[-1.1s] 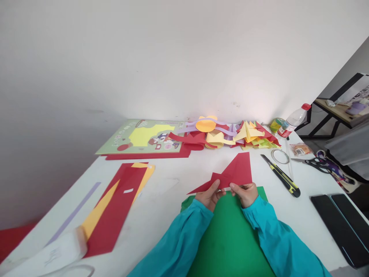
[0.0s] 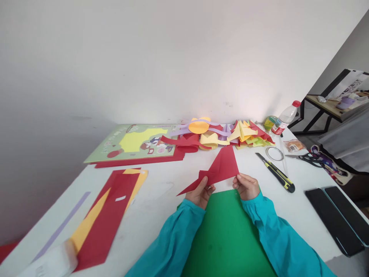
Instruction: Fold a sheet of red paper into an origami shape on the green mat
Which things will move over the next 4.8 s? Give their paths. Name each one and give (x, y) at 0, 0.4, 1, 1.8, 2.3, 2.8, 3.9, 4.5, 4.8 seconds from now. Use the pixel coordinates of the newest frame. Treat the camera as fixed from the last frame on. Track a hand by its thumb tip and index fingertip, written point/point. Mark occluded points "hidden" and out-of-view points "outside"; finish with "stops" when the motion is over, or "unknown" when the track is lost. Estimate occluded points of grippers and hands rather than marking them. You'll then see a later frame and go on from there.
folded red origami paper: (218, 169) (222, 173) (226, 184) (226, 185) (226, 185) (226, 185) (229, 223) (233, 220) (234, 216)
left hand: (209, 176)/(207, 179) (211, 179)/(211, 183) (220, 187)/(219, 193) (219, 187)/(218, 195) (218, 186)/(216, 194) (219, 188)/(217, 196) (226, 206)/(225, 204) (228, 201)/(230, 202) (227, 197)/(228, 203)
right hand: (238, 175)/(235, 176) (240, 174)/(237, 173) (245, 173)/(245, 172) (246, 172)/(245, 171) (246, 171)/(245, 171) (243, 174)/(243, 173) (227, 197)/(233, 203) (225, 191)/(235, 202) (227, 187)/(233, 197)

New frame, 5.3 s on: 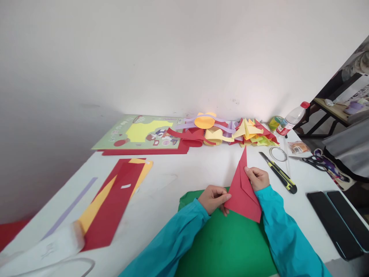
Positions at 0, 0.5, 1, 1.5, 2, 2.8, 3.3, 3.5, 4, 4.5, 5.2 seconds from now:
folded red origami paper: (243, 194) (245, 191) (234, 214) (235, 215) (235, 213) (233, 211) (233, 210) (233, 210) (234, 208) (233, 203) (232, 208)
left hand: (233, 196)/(227, 205) (232, 192)/(226, 199) (228, 187)/(224, 187) (221, 179)/(223, 185) (226, 186)/(228, 187) (225, 186)/(223, 195) (229, 191)/(224, 196) (229, 190)/(227, 195) (234, 198)/(235, 196) (234, 199)/(237, 199) (224, 186)/(220, 193)
right hand: (245, 168)/(245, 178) (249, 165)/(250, 175) (228, 187)/(232, 196) (226, 190)/(232, 200) (226, 190)/(232, 198) (226, 191)/(232, 197) (227, 191)/(235, 199) (227, 190)/(235, 198) (229, 185)/(235, 196) (231, 181)/(234, 192) (226, 190)/(235, 198)

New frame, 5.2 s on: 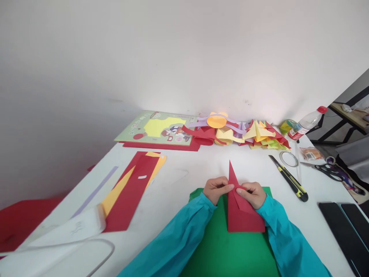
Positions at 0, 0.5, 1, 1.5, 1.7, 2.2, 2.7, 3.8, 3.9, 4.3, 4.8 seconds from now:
folded red origami paper: (241, 209) (242, 214) (242, 217) (242, 218) (242, 218) (242, 219) (243, 217) (247, 229) (247, 230) (249, 226) (248, 224)
left hand: (234, 186)/(230, 192) (231, 182)/(228, 192) (231, 180)/(229, 183) (225, 174)/(224, 175) (224, 174)/(223, 174) (223, 172)/(222, 175) (231, 181)/(228, 181) (230, 178)/(233, 181) (230, 177)/(232, 181) (225, 175)/(225, 177) (223, 174)/(223, 176)
right hand: (236, 190)/(244, 200) (236, 193)/(242, 202) (233, 199)/(246, 204) (232, 201)/(246, 204) (231, 202)/(246, 205) (230, 203)/(245, 205) (232, 200)/(246, 206) (236, 204)/(250, 208) stops

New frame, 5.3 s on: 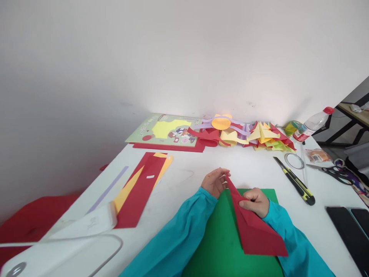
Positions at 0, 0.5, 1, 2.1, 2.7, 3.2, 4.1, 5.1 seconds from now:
folded red origami paper: (253, 226) (252, 226) (250, 225) (244, 214) (243, 210) (243, 206) (240, 212) (232, 192)
left hand: (225, 171)/(227, 173) (229, 175)/(227, 175) (228, 175)/(226, 174) (241, 191)/(240, 191) (245, 198)/(245, 195) (246, 200)/(248, 200) (239, 189)/(239, 188) (225, 171)/(223, 170)
right hand: (238, 204)/(254, 208) (238, 203)/(253, 207) (237, 204)/(253, 208) (242, 189)/(250, 200) (242, 188)/(246, 199) (244, 186)/(245, 197) (237, 200)/(246, 204) (247, 187)/(258, 196)

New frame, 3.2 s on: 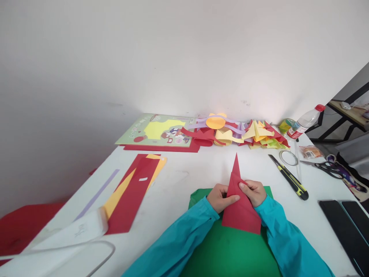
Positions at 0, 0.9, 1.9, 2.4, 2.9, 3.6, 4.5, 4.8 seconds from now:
folded red origami paper: (239, 205) (235, 210) (228, 191) (234, 208) (237, 211) (237, 203) stops
left hand: (241, 199)/(243, 198) (235, 187)/(234, 186) (220, 170)/(218, 169) (231, 182)/(230, 182) (230, 182)/(228, 187) (231, 184)/(234, 184) (240, 198)/(242, 195) (240, 198)/(241, 196)
right hand: (239, 184)/(241, 195) (232, 199)/(242, 203) (242, 185)/(253, 193) (241, 187)/(246, 199) (234, 195)/(237, 203) (238, 186)/(238, 195) (240, 182)/(243, 194) (240, 182)/(242, 192)

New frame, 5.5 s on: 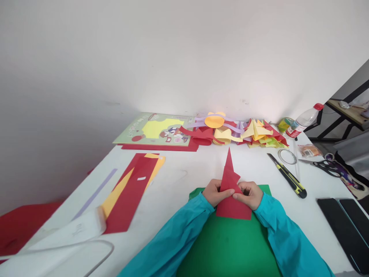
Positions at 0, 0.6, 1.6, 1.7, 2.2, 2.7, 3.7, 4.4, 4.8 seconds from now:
folded red origami paper: (232, 194) (228, 187) (230, 191) (234, 198) (239, 214) (237, 221) (241, 226) stops
left hand: (235, 191)/(236, 190) (231, 182)/(231, 182) (233, 188)/(234, 187) (238, 194)/(239, 193) (237, 189)/(236, 198) (229, 181)/(227, 198) (224, 176)/(221, 190) (223, 178)/(231, 182) (223, 178)/(230, 177)
right hand: (232, 197)/(240, 198) (235, 190)/(241, 193) (243, 180)/(244, 187) (239, 185)/(239, 187) (236, 199)/(240, 198) (234, 203)/(237, 203) (234, 212)/(240, 211) stops

